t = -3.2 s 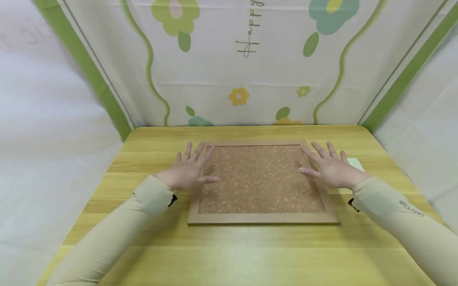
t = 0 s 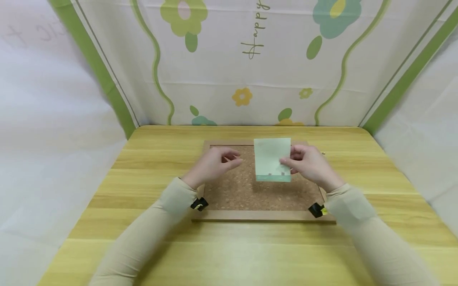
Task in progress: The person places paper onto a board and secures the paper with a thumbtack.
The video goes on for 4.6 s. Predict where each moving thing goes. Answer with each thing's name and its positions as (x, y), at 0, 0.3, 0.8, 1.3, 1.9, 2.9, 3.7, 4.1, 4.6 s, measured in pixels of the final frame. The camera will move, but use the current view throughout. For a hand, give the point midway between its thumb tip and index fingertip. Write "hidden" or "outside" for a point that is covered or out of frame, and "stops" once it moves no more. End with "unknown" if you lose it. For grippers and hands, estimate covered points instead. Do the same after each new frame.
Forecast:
pale green note paper: (273, 160) (260, 165) (254, 168) (252, 174) stops
left hand: (242, 159) (246, 166) (241, 171) (239, 175) (235, 173) (241, 177) (241, 177) stops
right hand: (283, 162) (269, 164) (267, 171) (266, 177) (264, 178) (267, 176) (325, 145) (327, 151) (325, 152)

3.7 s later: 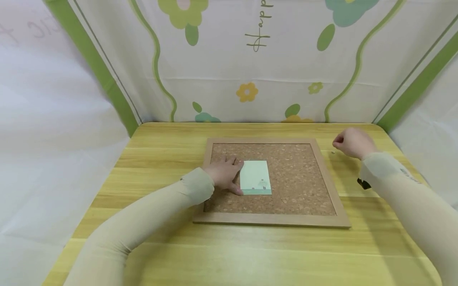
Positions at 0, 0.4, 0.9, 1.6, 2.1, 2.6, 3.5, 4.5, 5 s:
small metal thumbtack: (333, 153) (333, 153) (333, 151) (317, 141) (290, 148) (264, 165) (250, 166) (245, 165) (246, 165)
right hand: (336, 144) (338, 150) (336, 152) (321, 142) (294, 151) (268, 168) (253, 166) (249, 166) (249, 165)

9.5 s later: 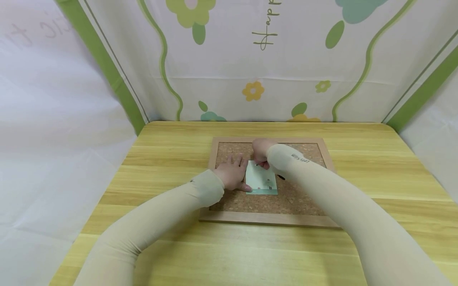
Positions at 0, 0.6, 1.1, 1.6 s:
right hand: (258, 164) (258, 161) (261, 163) (271, 153)

